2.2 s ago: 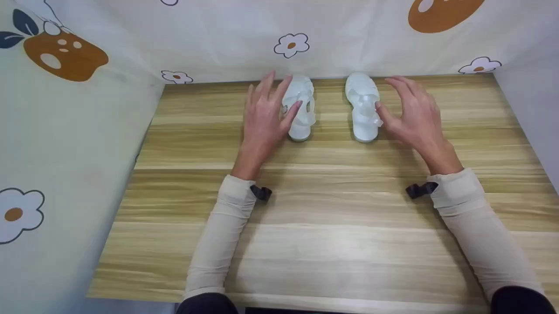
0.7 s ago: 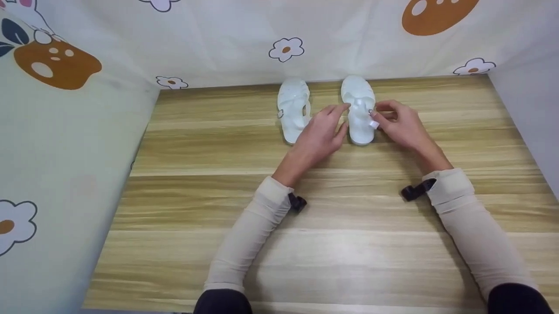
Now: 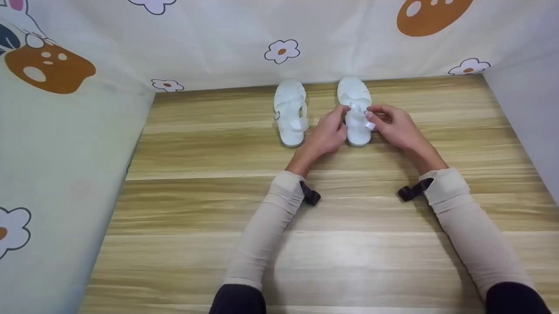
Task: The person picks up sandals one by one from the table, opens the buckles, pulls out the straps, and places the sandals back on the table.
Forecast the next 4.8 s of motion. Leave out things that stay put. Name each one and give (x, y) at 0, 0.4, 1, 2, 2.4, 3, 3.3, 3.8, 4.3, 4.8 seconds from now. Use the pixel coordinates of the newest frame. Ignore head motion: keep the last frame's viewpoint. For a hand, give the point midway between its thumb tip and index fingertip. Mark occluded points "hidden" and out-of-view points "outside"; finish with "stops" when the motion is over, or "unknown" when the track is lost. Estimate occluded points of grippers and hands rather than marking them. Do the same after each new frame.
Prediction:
white sandal: (356, 111) (356, 111) (354, 111) (356, 119) (355, 135) (347, 149) stops
left hand: (344, 118) (344, 121) (345, 121) (344, 134) (343, 151) (337, 164) (334, 161) (355, 160) stops
right hand: (363, 115) (362, 115) (361, 117) (368, 128) (367, 145) (359, 159) (356, 163) (362, 165) stops

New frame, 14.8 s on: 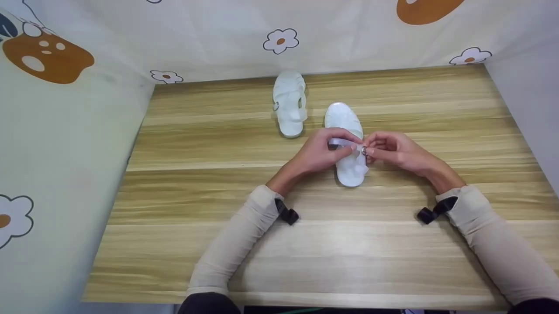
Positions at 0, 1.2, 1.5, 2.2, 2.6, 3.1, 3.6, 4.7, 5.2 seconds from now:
white sandal: (348, 145) (346, 144) (346, 140) (345, 111) (347, 104) (350, 102) (351, 100) stops
left hand: (354, 149) (341, 147) (340, 141) (339, 116) (340, 108) (342, 104) (342, 102) (277, 73) (267, 93)
right hand: (362, 154) (358, 150) (359, 145) (359, 121) (358, 114) (361, 110) (360, 110) (319, 90) (304, 102)

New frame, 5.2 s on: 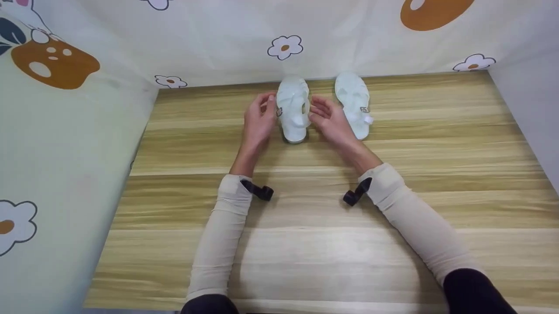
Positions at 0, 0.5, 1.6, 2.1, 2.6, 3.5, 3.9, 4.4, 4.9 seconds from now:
white sandal: (293, 109) (293, 109) (304, 111) (315, 120) (320, 132) (324, 146) stops
left hand: (271, 98) (276, 111) (291, 116) (301, 125) (307, 140) (308, 151) (306, 146) (304, 159) (307, 160)
right hand: (308, 108) (300, 113) (312, 122) (322, 135) (328, 149) (334, 151) (312, 150) (313, 159) (313, 158)

